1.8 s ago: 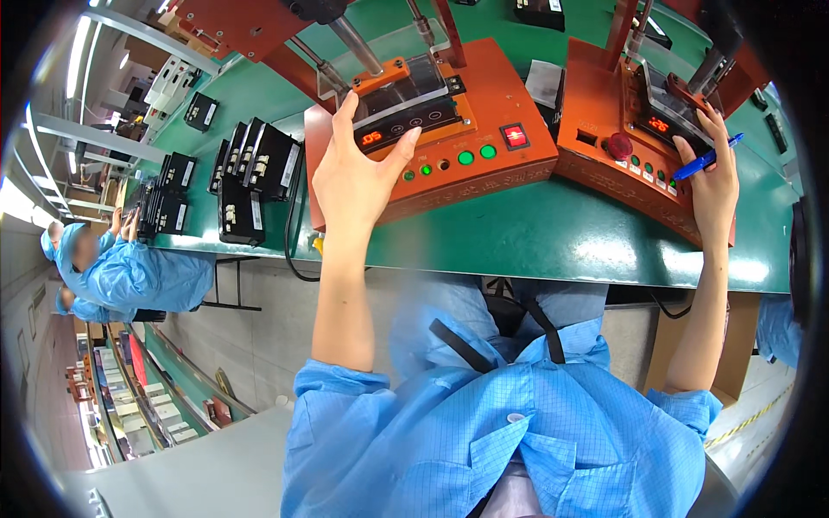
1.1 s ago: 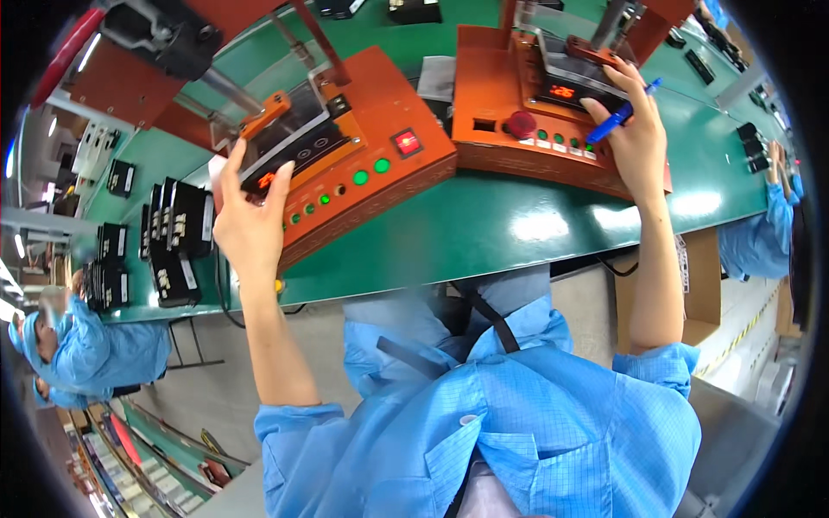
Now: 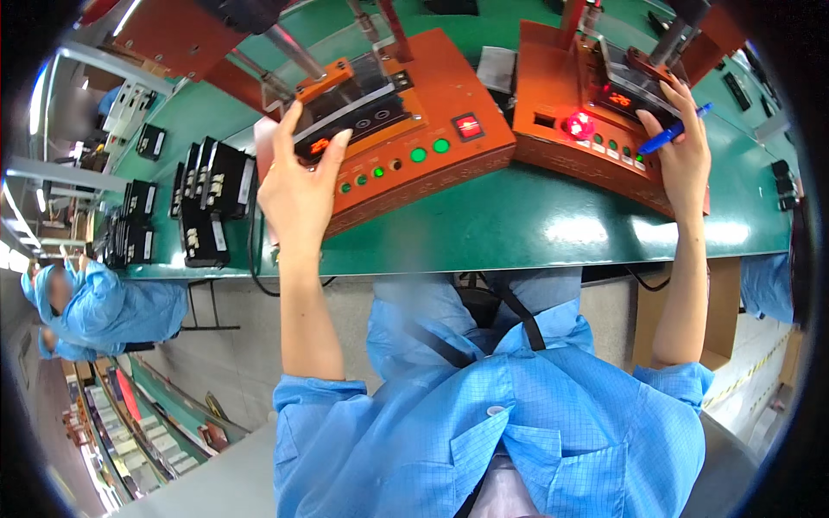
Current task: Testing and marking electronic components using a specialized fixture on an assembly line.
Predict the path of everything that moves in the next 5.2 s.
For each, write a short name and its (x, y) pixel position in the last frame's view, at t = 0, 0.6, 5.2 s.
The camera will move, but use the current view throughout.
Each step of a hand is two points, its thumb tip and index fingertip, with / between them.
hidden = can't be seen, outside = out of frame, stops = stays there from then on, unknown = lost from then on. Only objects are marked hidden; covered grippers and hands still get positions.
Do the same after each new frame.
black display module: (350, 119) (350, 119) (486, 206)
left hand: (345, 134)/(292, 109) (345, 136)/(291, 111) (466, 239)/(454, 194)

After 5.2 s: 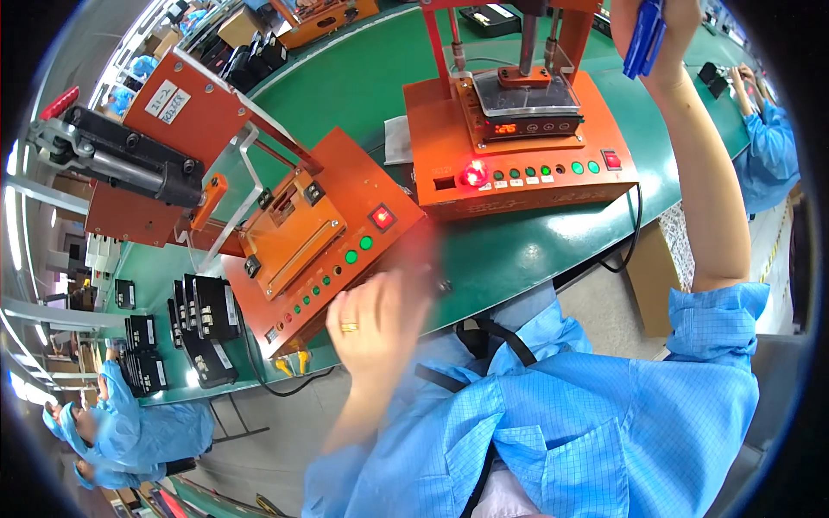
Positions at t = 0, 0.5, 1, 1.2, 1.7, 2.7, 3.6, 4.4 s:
blue pen: hidden hidden (645, 90) (595, 101) (595, 292) (568, 330) (565, 320) (607, 330)
black display module: (421, 275) (373, 297) stops
black display module: (528, 114) (528, 114) (528, 114) (511, 98) (544, 243) (445, 264) stops
black display module: (210, 360) (210, 360) (208, 382) (226, 370) (282, 223) (279, 246) stops
black display module: (175, 324) (175, 324) (175, 324) (175, 324) (175, 324) (175, 324) (208, 329) (521, 98)
left hand: (419, 305)/(392, 275) (246, 388)/(220, 403) (228, 379)/(211, 398) (259, 368)/(231, 378) (307, 240)/(267, 197) (57, 230)/(65, 149) (221, 332)/(200, 348) (524, 126)/(536, 81)

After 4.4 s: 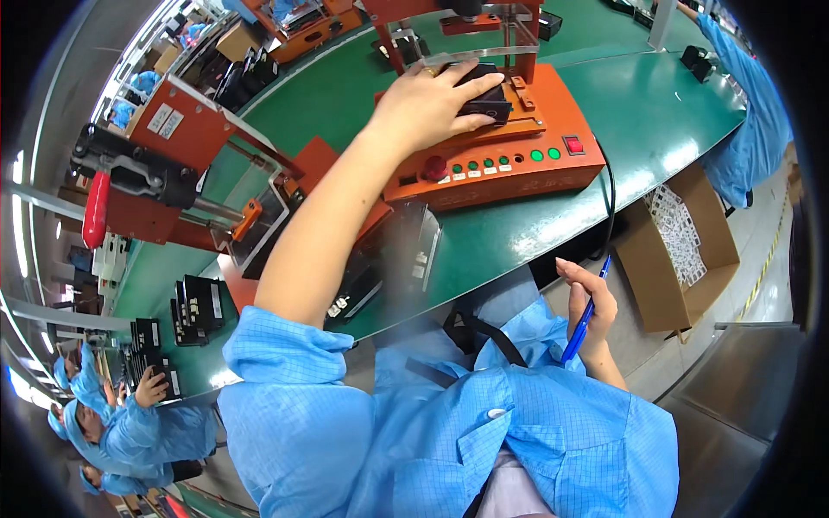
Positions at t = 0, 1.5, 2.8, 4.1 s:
blue pen: (586, 315) (482, 189) (440, 283) (416, 243)
black display module: (355, 287) (347, 285) (377, 253) (373, 260)
black display module: (412, 249) (412, 249) (397, 287) (391, 296)
left hand: (489, 120)/(499, 76) (351, 319)/(308, 294) (417, 301)/(344, 261) (416, 302)/(347, 260)
right hand: (572, 281)/(569, 270) (465, 203)/(419, 170) (384, 264)/(413, 301) (360, 238)/(385, 260)

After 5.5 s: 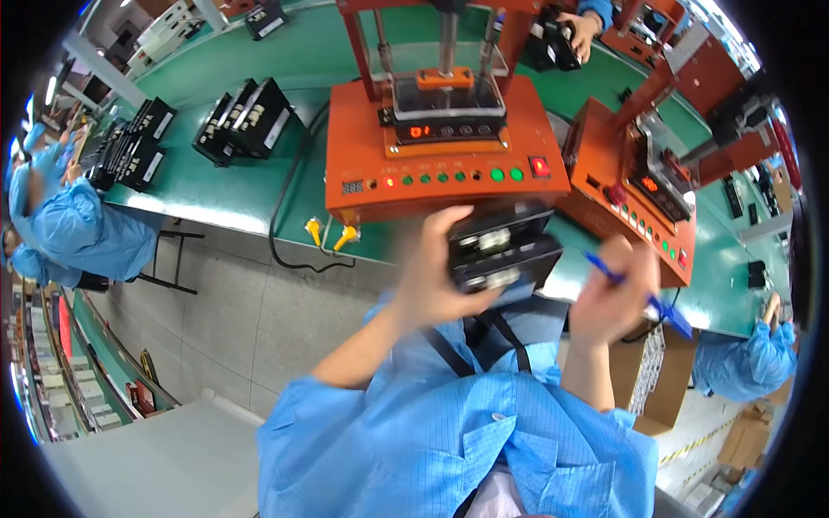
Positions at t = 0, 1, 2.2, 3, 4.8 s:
blue pen: (637, 293) (593, 227) (670, 247) hidden (727, 291)
black display module: (499, 231) hidden hidden (271, 24) (271, 24)
black display module: (508, 265) hidden hidden (287, 28) (287, 28)
black display module: hidden (630, 91) (630, 91) (636, 120) (731, 287)
left hand: (492, 288)/(462, 207) (336, 17)/(325, 5) (335, 102)/(357, 92) (409, 125)/(412, 106) (405, 108)/(402, 99)
right hand: (611, 248)/(614, 275) (572, 200)/(571, 172) (640, 203)/(670, 160) (604, 98)/(618, 104) (727, 295)/(748, 292)

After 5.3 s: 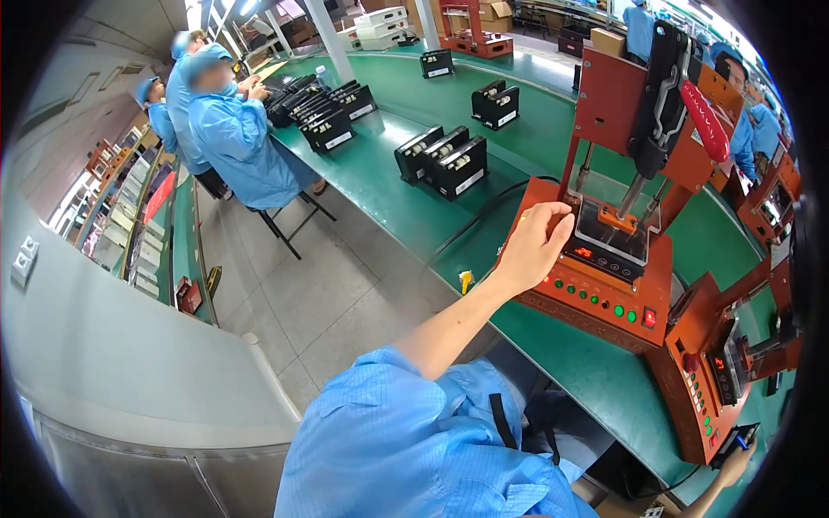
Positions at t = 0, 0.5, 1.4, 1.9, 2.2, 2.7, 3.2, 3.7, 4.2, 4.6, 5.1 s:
blue pen: hidden hidden (635, 280) (635, 279) (642, 283) (643, 281) (630, 315) (727, 407) (729, 415) (725, 406) (726, 415)
black display module: (739, 457) (740, 435) stops
left hand: (569, 221)/(565, 211) (574, 228)/(572, 219) (574, 228)/(576, 207) (575, 231)/(576, 206) (577, 233)/(576, 207) (574, 232)/(574, 207) (571, 219)/(579, 207) (550, 209)/(562, 195) (567, 219)/(571, 203) (542, 204)/(554, 189) (539, 204)/(549, 188)

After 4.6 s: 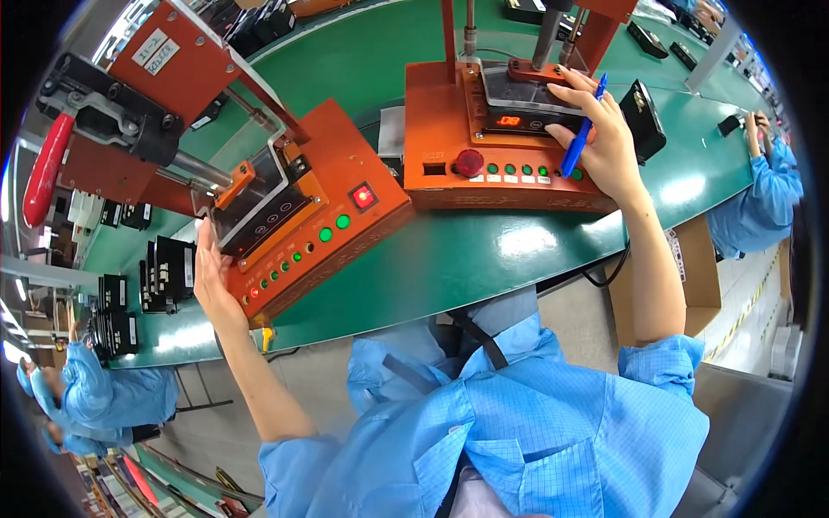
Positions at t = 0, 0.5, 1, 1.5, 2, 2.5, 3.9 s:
left hand: (198, 253)/(203, 219) (197, 254)/(203, 221) (197, 255)/(203, 223) (265, 241)/(204, 208) (279, 223)/(221, 198) (268, 226)/(215, 200) (266, 223)/(217, 201)
right hand: (560, 127)/(556, 86) (572, 131)/(559, 92) (567, 133)/(559, 91) (547, 116)/(562, 77) (555, 115)/(569, 78) (543, 121)/(563, 82) (545, 120)/(569, 84)

